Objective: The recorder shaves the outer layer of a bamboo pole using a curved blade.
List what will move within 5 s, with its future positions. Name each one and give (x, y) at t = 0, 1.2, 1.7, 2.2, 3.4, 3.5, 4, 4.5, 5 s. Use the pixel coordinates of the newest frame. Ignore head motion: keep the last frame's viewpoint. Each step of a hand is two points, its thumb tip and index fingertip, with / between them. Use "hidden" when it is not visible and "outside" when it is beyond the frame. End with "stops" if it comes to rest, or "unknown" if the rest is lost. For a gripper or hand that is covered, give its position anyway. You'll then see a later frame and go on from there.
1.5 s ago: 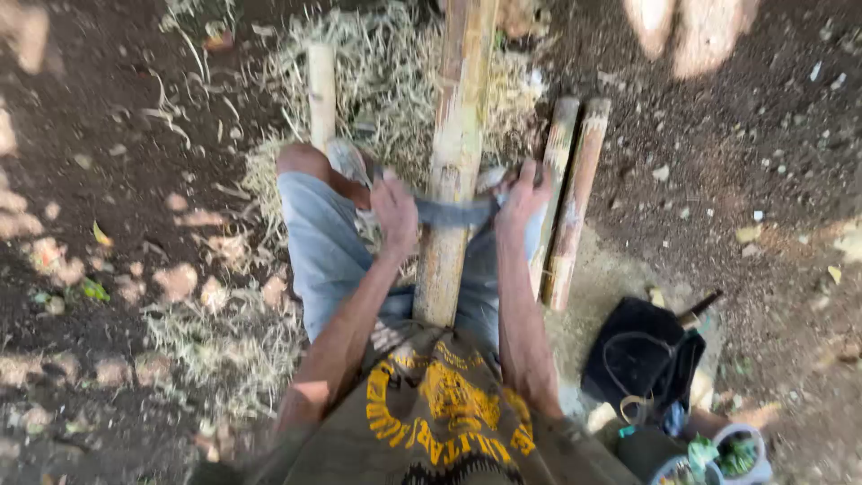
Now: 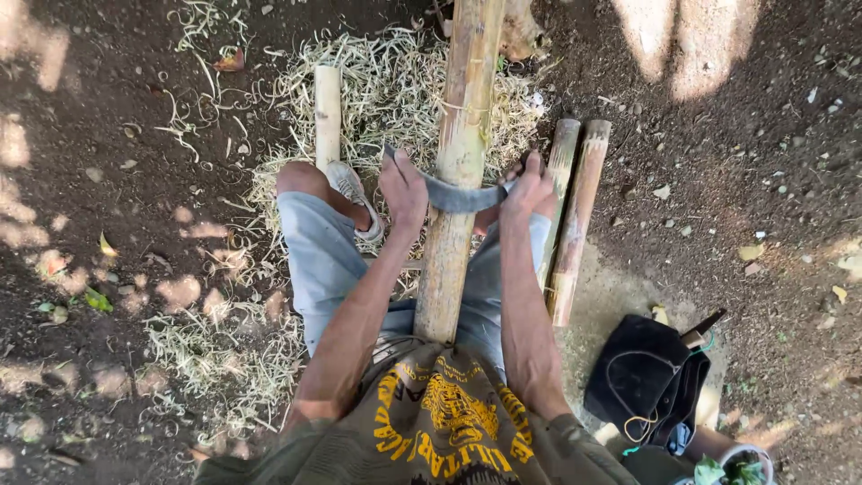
curved metal blade with dark handle: (462, 199) (449, 226) (455, 199) (456, 202) (453, 213) (456, 184) (451, 228) (458, 210) (458, 213)
left hand: (399, 147)/(413, 159) (386, 188)/(395, 205) (386, 163)/(397, 177) (389, 162)/(400, 180) (387, 168)/(398, 183) (388, 140)/(402, 152) (386, 184)/(395, 197) (391, 159)/(401, 173) (389, 165)/(401, 180)
right hand: (536, 148)/(531, 153) (522, 170)/(518, 171) (529, 143)/(526, 152) (531, 149)/(530, 155) (531, 162)/(527, 162) (537, 127)/(534, 130) (528, 176)/(521, 178) (533, 159)/(523, 168) (534, 161)/(529, 164)

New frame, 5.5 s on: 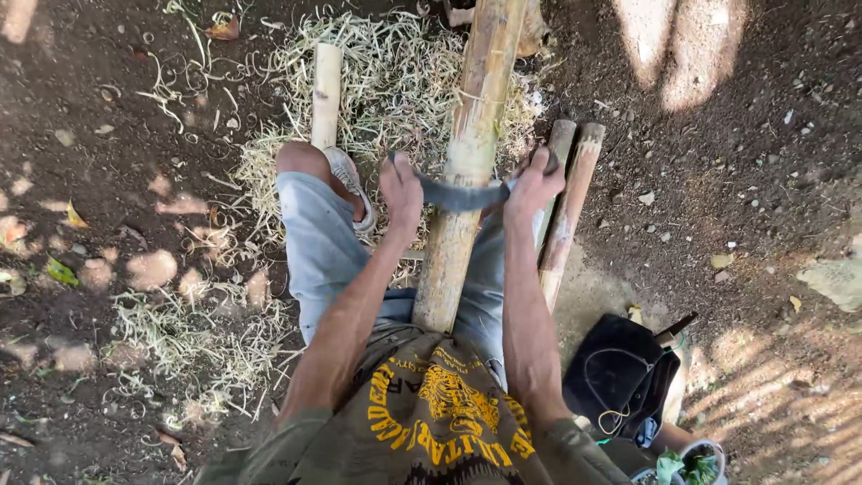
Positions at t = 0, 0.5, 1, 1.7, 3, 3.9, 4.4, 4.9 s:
curved metal blade with dark handle: (465, 198) (461, 209) (463, 198) (466, 161) (467, 228) (460, 248) (462, 223) (458, 219)
long thick bamboo pole: (470, 160) (470, 160) (470, 160) (470, 160) (469, 193) (469, 170) stops
left hand: (398, 155)/(409, 170) (396, 173)/(408, 189) (400, 152)/(408, 172) (401, 115)/(415, 133) (469, 305)/(457, 266) (394, 207)/(381, 213) (391, 169)/(400, 193) (387, 171)/(396, 189)
right hand: (541, 148)/(536, 152) (538, 151)/(535, 158) (540, 151)/(536, 158) (552, 107)/(548, 114) (552, 176)/(543, 175) (548, 205)/(546, 204) (547, 175)/(540, 178) (539, 170)/(537, 173)

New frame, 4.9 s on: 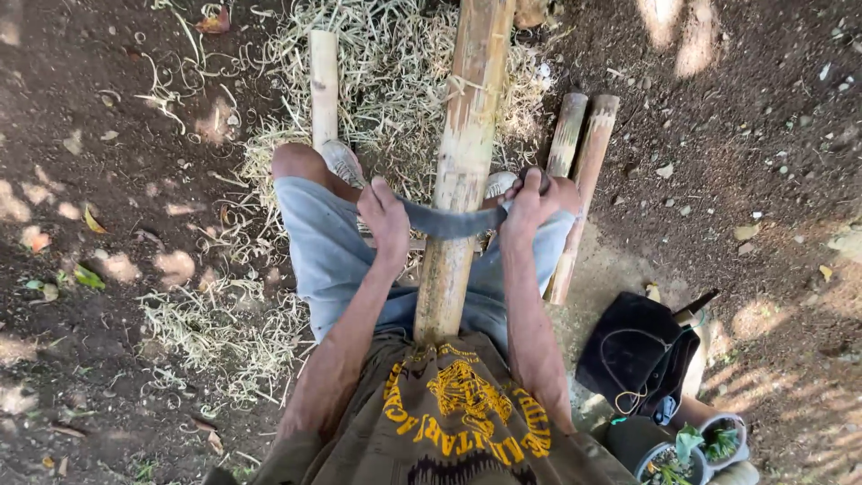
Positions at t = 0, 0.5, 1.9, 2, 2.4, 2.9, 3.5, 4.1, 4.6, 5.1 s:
curved metal blade with dark handle: (453, 225) (456, 209) (457, 211) (460, 186) (451, 241) (462, 240) (464, 222) (459, 203) (476, 232) (477, 221)
left hand: (376, 182)/(388, 199) (380, 167)/(394, 186) (380, 159)/(391, 179) (383, 136)/(396, 157) (376, 185)/(386, 206) (388, 192)/(401, 211) (390, 180)/(400, 193) (385, 150)/(398, 171) (404, 183)/(416, 202) (403, 173)/(416, 189)
right hand: (533, 170)/(531, 172) (538, 150)/(534, 153) (540, 157)/(539, 155) (546, 129)/(541, 132) (534, 198)/(534, 196) (545, 191)/(544, 193) (542, 174)/(538, 179) (537, 162)/(535, 164) (559, 177)/(550, 180) (557, 169)/(552, 169)

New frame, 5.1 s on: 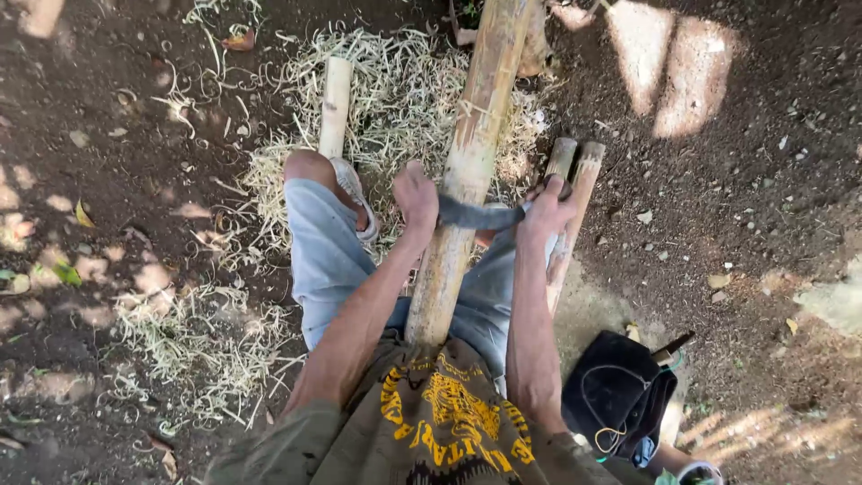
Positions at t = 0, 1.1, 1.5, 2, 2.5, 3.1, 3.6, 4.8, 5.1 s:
curved metal blade with dark handle: (480, 218) (464, 246) (457, 249) (457, 238) (463, 228) (464, 204) (466, 213) (461, 226) (463, 197)
left hand: (414, 166)/(424, 183) (399, 190)/(408, 207) (397, 199)/(407, 212) (396, 186)/(405, 204) (402, 176)/(409, 194) (400, 155)/(413, 170) (402, 167)/(410, 174) (398, 179)/(407, 198) (398, 150)/(407, 162)
right hand: (556, 175)/(552, 176) (543, 208)/(539, 212) (535, 203)/(542, 200) (538, 194)/(543, 191) (542, 183)/(544, 183) (546, 157)/(542, 163) (546, 167)/(542, 171) (537, 182)/(534, 181) (543, 154)/(540, 160)

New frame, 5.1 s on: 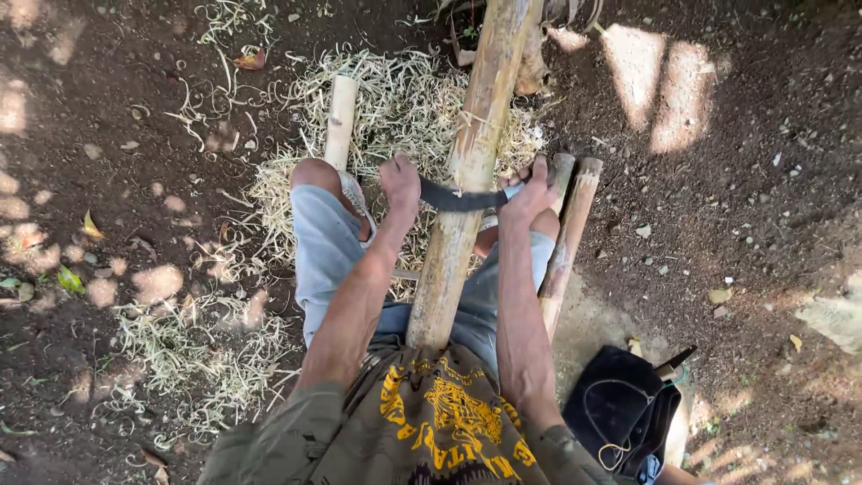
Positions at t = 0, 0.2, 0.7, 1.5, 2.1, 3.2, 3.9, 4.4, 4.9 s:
curved metal blade with dark handle: (463, 201) (460, 242) (463, 231) (464, 215) (458, 216) (468, 187) (498, 121) (513, 108) (584, 152)
left hand: (399, 154)/(408, 166) (396, 193)/(403, 210) (396, 171)/(401, 182) (398, 163)/(403, 185) (396, 169)/(409, 187) (403, 139)/(414, 157) (430, 56)/(442, 83) (453, 27)/(461, 56) (538, 158)/(528, 88)
right hand: (542, 159)/(539, 165) (536, 195)/(535, 191) (539, 187)/(536, 187) (541, 174)/(536, 174) (536, 169)/(535, 165) (550, 141)/(546, 139) (582, 78)/(571, 84) (612, 76)/(592, 78) (613, 194)/(613, 184)

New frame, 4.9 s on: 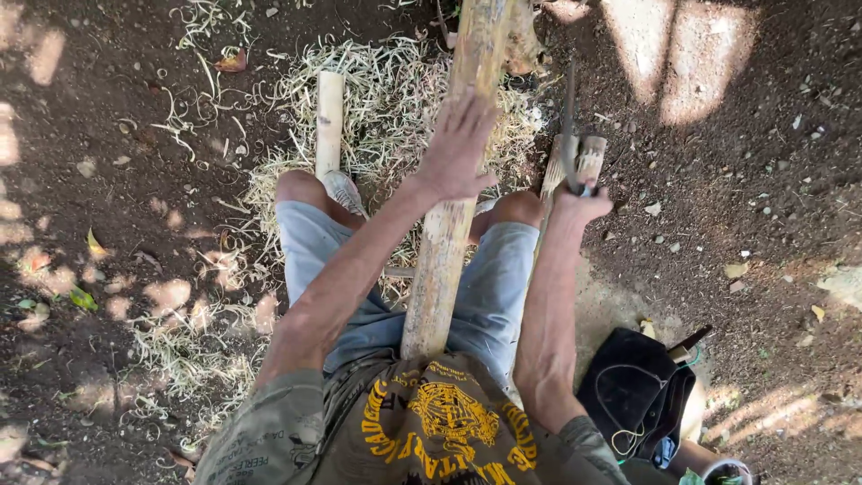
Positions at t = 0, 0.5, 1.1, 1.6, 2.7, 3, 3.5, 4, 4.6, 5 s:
curved metal blade with dark handle: (568, 145) (535, 172) (512, 186) (505, 197) (474, 168) (477, 162) (474, 162) (484, 77) (476, 162) (489, 94)
left hand: (509, 166)/(491, 94) (531, 80)/(534, 77) (463, 88)/(455, 75) (483, 197)/(479, 186) (410, 110)/(399, 103) (402, 100)/(413, 108) (405, 114)/(413, 124) (413, 22)/(428, 35) (405, 119)/(416, 128) (422, 43)/(435, 53)
right hand: (602, 187)/(601, 176) (590, 197)/(583, 192) (591, 200)/(578, 193) (557, 192)/(554, 196) (557, 147)/(558, 134) (563, 133)/(561, 124) (551, 118)/(553, 119) (560, 36)/(559, 37) (554, 112)/(550, 112) (571, 46)/(562, 48)

